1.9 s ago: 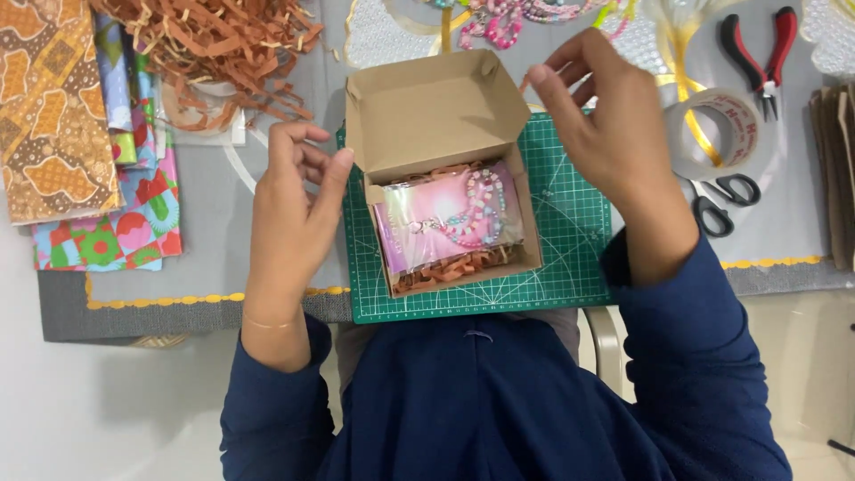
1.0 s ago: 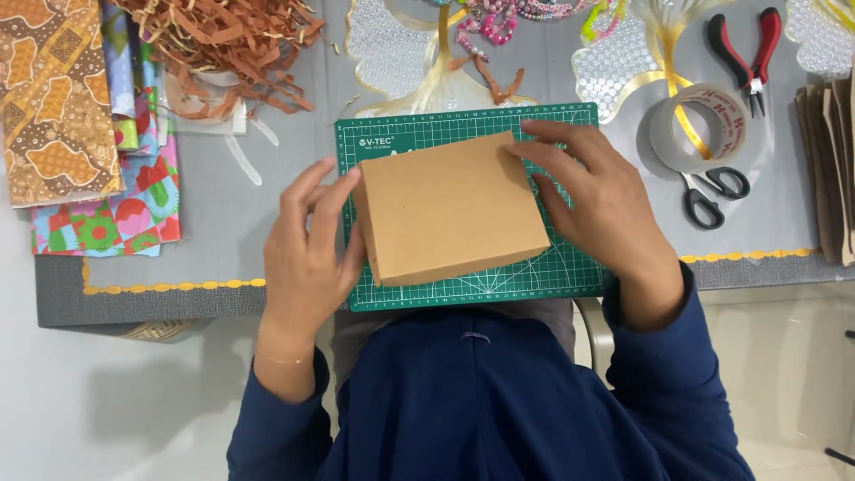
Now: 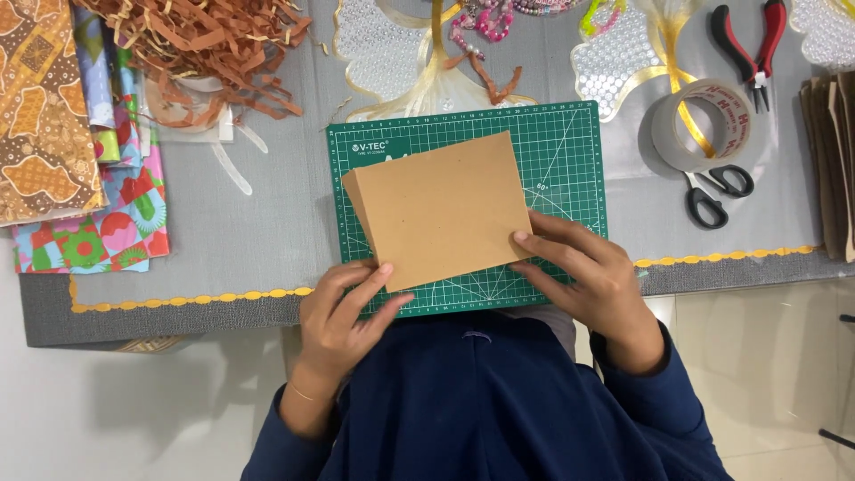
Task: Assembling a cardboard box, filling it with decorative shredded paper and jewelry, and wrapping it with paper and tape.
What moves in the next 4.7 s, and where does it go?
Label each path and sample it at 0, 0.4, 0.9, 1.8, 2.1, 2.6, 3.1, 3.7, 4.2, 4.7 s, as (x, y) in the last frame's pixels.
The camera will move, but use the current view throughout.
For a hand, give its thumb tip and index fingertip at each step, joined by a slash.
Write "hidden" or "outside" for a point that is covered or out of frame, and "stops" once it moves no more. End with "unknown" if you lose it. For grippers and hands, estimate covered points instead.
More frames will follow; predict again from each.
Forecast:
brown cardboard box: (438, 211) (447, 187) (452, 135) (412, 51) stops
orange batik wrapping paper: (47, 111) (47, 111) (47, 111) (47, 111) (47, 111) (47, 111) (47, 111) (47, 111) outside outside
left hand: (402, 289)/(390, 266) (395, 255)/(380, 226) (408, 210)/(395, 178) (423, 236)/(383, 166) (423, 232)/(388, 173) (419, 223)/(378, 162) (411, 226)/(362, 160) (210, 138)/(213, 142) outside (13, 372)/(65, 352)
right hand: (518, 257)/(515, 239) (516, 237)/(515, 224) (531, 187)/(535, 181) (547, 210)/(559, 182) (552, 202)/(566, 175) (549, 205)/(569, 175) (527, 216)/(557, 163) (473, 127)/(501, 140) (475, 133)/(508, 145) (487, 125)/(502, 125)

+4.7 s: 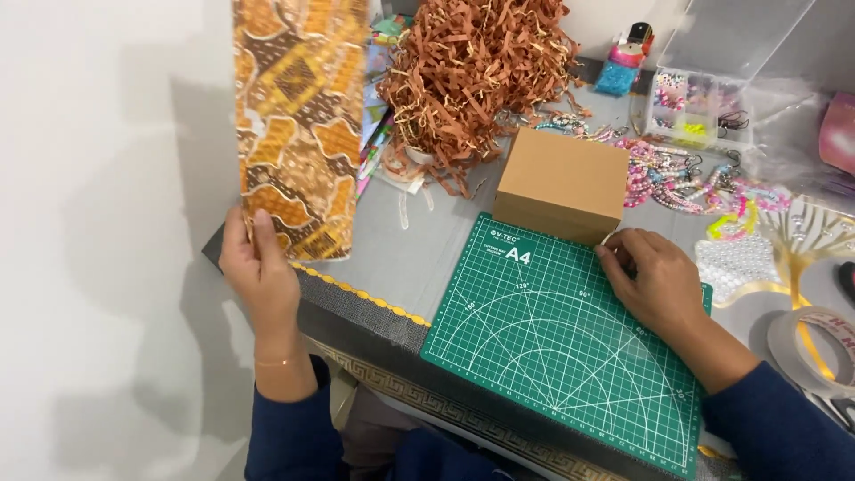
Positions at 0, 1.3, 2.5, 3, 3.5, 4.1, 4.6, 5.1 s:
orange batik wrapping paper: (299, 120) (491, 333) (523, 354) (525, 346) (535, 317) (527, 308) stops
left hand: (258, 211)/(276, 224) (397, 296)/(414, 297) (419, 266)/(421, 263) (453, 283)/(431, 237) (509, 315)/(482, 254) (511, 324)/(523, 301) (528, 343)/(526, 310) (511, 320)/(453, 255)
right hand: (602, 250)/(614, 256) (644, 229)/(630, 240) (555, 336)/(548, 282) (529, 398)/(538, 296) (533, 356)/(554, 273) (537, 364)/(546, 283) (536, 357)/(541, 290) (544, 372)/(530, 296)

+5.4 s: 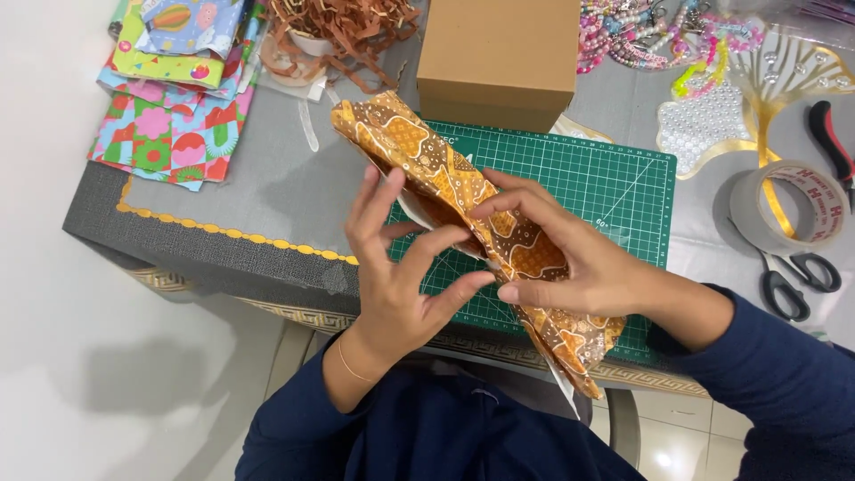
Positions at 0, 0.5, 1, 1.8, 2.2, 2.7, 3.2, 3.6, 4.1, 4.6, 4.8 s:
orange batik wrapping paper: (484, 234) (490, 244) (490, 250) (396, 219) (409, 201) (432, 246) (408, 316) (422, 326) (424, 331) (394, 276) (461, 250)
left hand: (487, 277)/(464, 236) (495, 275)/(477, 274) (497, 276)/(483, 276) (235, 208)/(235, 218) (290, 217)/(294, 218) (332, 273)/(325, 261) (332, 311)/(331, 246) (339, 312)/(353, 273) (347, 303)/(353, 304) (256, 230)/(244, 247) (189, 165)/(170, 182)
right hand: (499, 292)/(473, 217) (501, 314)/(492, 257) (509, 288)/(501, 270) (549, 200)/(550, 225) (505, 214)/(516, 209) (406, 238)/(341, 234) (394, 229)/(366, 261) (375, 273)/(378, 290) (373, 344)/(383, 333) (524, 313)/(523, 331) (761, 280)/(743, 291)

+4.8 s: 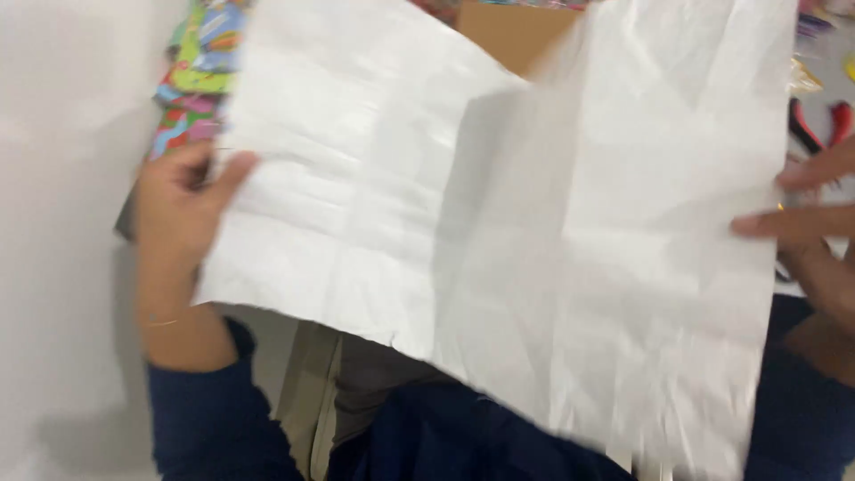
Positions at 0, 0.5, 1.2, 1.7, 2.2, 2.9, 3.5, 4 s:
orange batik wrapping paper: (501, 214) (351, 183) (405, 179) (436, 173) (447, 176) stops
black-handled scissors: (787, 237) (787, 237) (782, 239) (784, 298) (727, 302) (636, 307) (627, 298) (624, 296)
left hand: (254, 160)/(236, 176) (201, 156)/(189, 146) (446, 370)/(498, 326) (496, 304)/(546, 289) (529, 305)/(561, 282) (531, 304)/(570, 290) (542, 307)/(573, 295) (553, 309)/(576, 297)
right hand: (759, 215)/(746, 226) (711, 205)/(734, 171) (787, 243)/(795, 225) (796, 312)/(818, 297) unknown

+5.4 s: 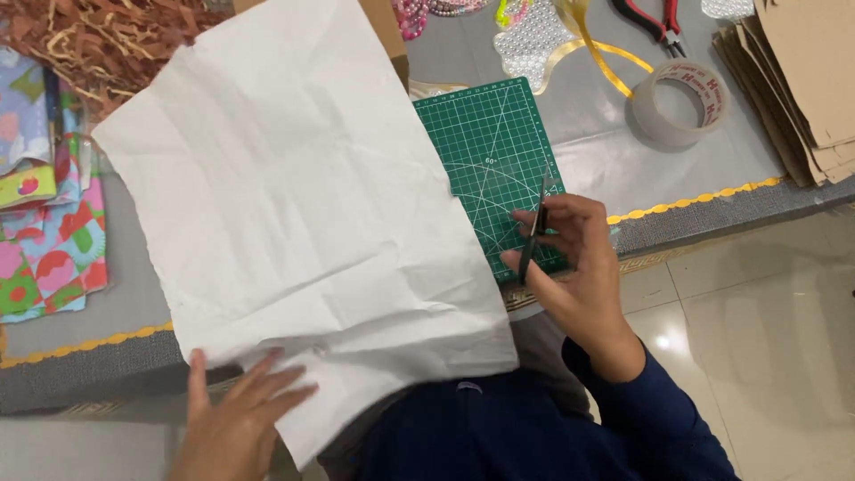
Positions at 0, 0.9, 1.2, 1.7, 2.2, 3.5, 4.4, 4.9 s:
orange batik wrapping paper: (307, 220) (297, 233) (304, 236) (275, 219) (349, 201) (358, 190) (357, 186) (362, 192)
black-handled scissors: (537, 230) (475, 302) (477, 302) (463, 315) (611, 294) (572, 226) (566, 219) (566, 221)
left hand: (274, 435)/(317, 403) (184, 155)/(119, 143) (153, 160)/(81, 155) (80, 105)/(78, 99) outside outside/(337, 27) outside/(350, 29) outside/(337, 24)
right hand: (508, 254)/(548, 207) (448, 325)/(482, 282) (450, 321)/(486, 284) (433, 340)/(469, 299) (605, 327)/(616, 274) (553, 250)/(571, 199) (547, 243)/(565, 196) (548, 244)/(565, 201)

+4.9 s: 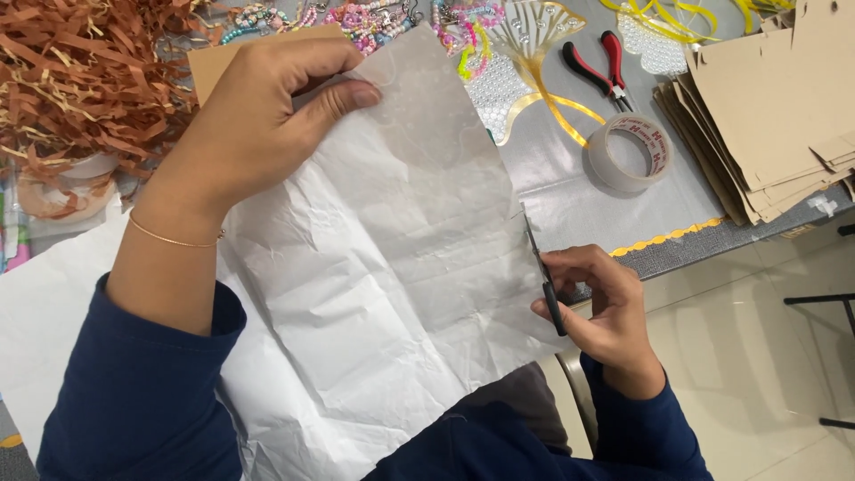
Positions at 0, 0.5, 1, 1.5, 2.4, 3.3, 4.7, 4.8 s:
brown cardboard box: (216, 64) (216, 64) (216, 64) (216, 64) (216, 64) outside (296, 298) (297, 298)
orange batik wrapping paper: (347, 274) (344, 274) (344, 277) (339, 278) (289, 302) (288, 252) hidden hidden
black-handled scissors: (545, 278) (547, 274) (543, 268) (559, 215) (560, 182) stops
left hand: (380, 85)/(319, 112) (381, 85)/(325, 114) (375, 84)/(322, 114) (363, 85)/(303, 106) (326, 163)/(293, 166) (279, 99)/(277, 91) unknown
right hand: (530, 303)/(544, 261) (532, 297)/(546, 251) (531, 289)/(546, 248) (563, 239)/(582, 211) (436, 110)/(405, 36) outside (416, 290)/(362, 201) (418, 291)/(363, 205)

